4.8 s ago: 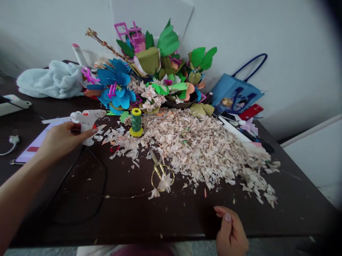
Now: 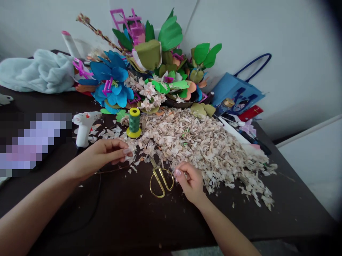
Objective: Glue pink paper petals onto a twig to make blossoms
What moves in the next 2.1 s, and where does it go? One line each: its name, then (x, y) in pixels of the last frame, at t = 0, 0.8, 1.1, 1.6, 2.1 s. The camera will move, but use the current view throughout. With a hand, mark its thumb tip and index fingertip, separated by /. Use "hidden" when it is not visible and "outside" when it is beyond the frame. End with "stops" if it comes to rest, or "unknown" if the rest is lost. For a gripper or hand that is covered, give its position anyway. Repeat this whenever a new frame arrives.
pale pink paper petal: (129, 151) (141, 185) (146, 177) (149, 174) (149, 172)
left hand: (130, 152)/(129, 156) (143, 186)/(143, 194) (149, 177)/(146, 184) (149, 174)/(144, 179) (145, 174)/(143, 175)
right hand: (177, 172)/(177, 179) (146, 185)/(141, 185) (150, 180)/(151, 179) (159, 162)/(152, 175) (156, 171)/(158, 175)

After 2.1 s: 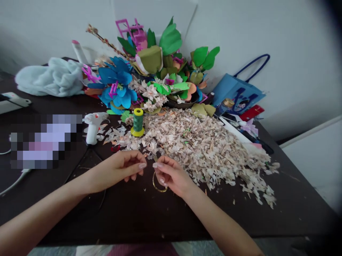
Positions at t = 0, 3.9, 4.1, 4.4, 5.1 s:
white hot glue gun: (94, 124) (130, 193) stops
thin twig with pale pink blossoms: (90, 169) (90, 169) (90, 169) (114, 172) (118, 150)
pale pink paper petal: (152, 165) (166, 155) (166, 155) (165, 156) (167, 153)
left hand: (148, 166)/(146, 169) (118, 205)/(123, 188) unknown
right hand: (158, 164)/(160, 168) (170, 157)/(171, 160) (170, 157)/(171, 160) (168, 158)/(170, 161) (172, 155)/(173, 158)

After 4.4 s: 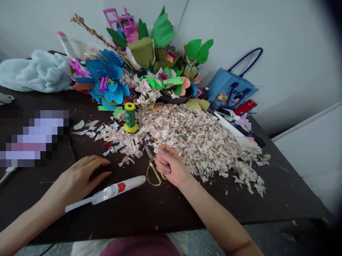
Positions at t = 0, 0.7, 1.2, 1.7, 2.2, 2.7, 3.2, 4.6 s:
thin twig with pale pink blossoms: (104, 167) (105, 144) (117, 135) (115, 135) (117, 136) (117, 139) (117, 138) (120, 142)
pale pink paper petal: (157, 150) (158, 147) (135, 132) (128, 132) (128, 130) (130, 132) (128, 133) (131, 135)
left hand: (109, 171)/(109, 167) (99, 151)/(99, 148) (114, 143)/(111, 141) (114, 144)/(112, 143) (117, 146)/(116, 144) (115, 146)/(114, 145) (116, 146)/(113, 146) (117, 149)/(116, 148)
right hand: (160, 151)/(162, 155) (163, 148)/(165, 152) (138, 135)/(141, 138) (132, 133)/(134, 135) (133, 133)/(134, 135) (134, 133)/(135, 138) (134, 134)/(136, 139) (136, 138)/(137, 140)

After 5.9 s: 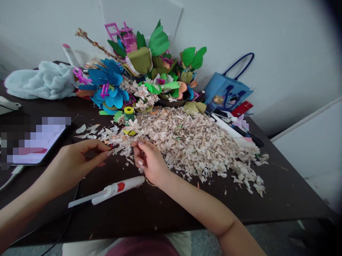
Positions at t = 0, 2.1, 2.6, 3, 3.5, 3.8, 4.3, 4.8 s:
white hot glue gun: (118, 188) (118, 188) (116, 189) (78, 185) (50, 155) (47, 153) (55, 155) (79, 161)
thin twig with pale pink blossoms: (112, 148) (105, 160) stops
pale pink paper petal: hidden hidden hidden hidden hidden (110, 140) (122, 133) (144, 148)
left hand: (110, 155)/(108, 153) (92, 212)/(99, 188) (109, 199)/(116, 189) (85, 200)/(90, 188) (64, 166)/(72, 170) (63, 165)/(68, 170) (70, 170)/(78, 168) (87, 179)/(87, 180)
right hand: (139, 144)/(135, 147) (177, 147)/(175, 149) (176, 147)/(173, 150) (150, 144)/(144, 148) (124, 143)/(121, 145) (125, 141)/(120, 146) (122, 134)/(125, 134) (146, 149)/(149, 148)

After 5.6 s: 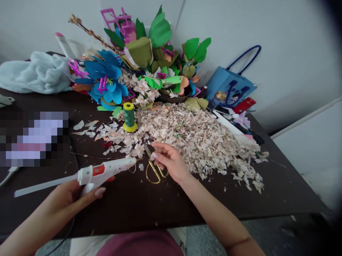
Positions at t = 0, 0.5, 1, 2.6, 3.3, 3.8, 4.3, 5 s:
white hot glue gun: (95, 171) (103, 177) (97, 171) (102, 174) stops
pale pink paper petal: (152, 156) (151, 160) (140, 167) (147, 156) stops
right hand: (154, 155)/(153, 148) (151, 158)/(154, 158) (143, 171)/(140, 171) (151, 157)/(153, 158) stops

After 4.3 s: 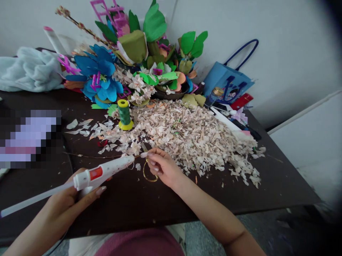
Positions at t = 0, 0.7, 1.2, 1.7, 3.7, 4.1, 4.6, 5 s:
white hot glue gun: (100, 174) (100, 175) (100, 175) (101, 176) (111, 182) stops
thin twig with pale pink blossoms: (99, 157) (99, 157) (99, 157) (99, 157) (99, 157) (112, 148) (106, 139) (105, 137)
pale pink paper petal: (144, 154) (144, 156) (144, 156) (144, 156) (156, 146) (156, 146) (161, 142) (163, 131)
left hand: (99, 192)/(102, 178) (98, 192)/(103, 176) (98, 191)/(104, 176) (100, 192)/(105, 176) (102, 164)/(105, 160) (112, 156)/(110, 160) (104, 147)/(105, 145) (103, 149)/(113, 148)
right hand: (149, 155)/(150, 157) (148, 156)/(150, 158) (149, 156)/(151, 158) (149, 157)/(150, 158) (159, 149)/(161, 149) (160, 147)/(162, 149) (165, 144)/(167, 145) (168, 132)/(166, 136)

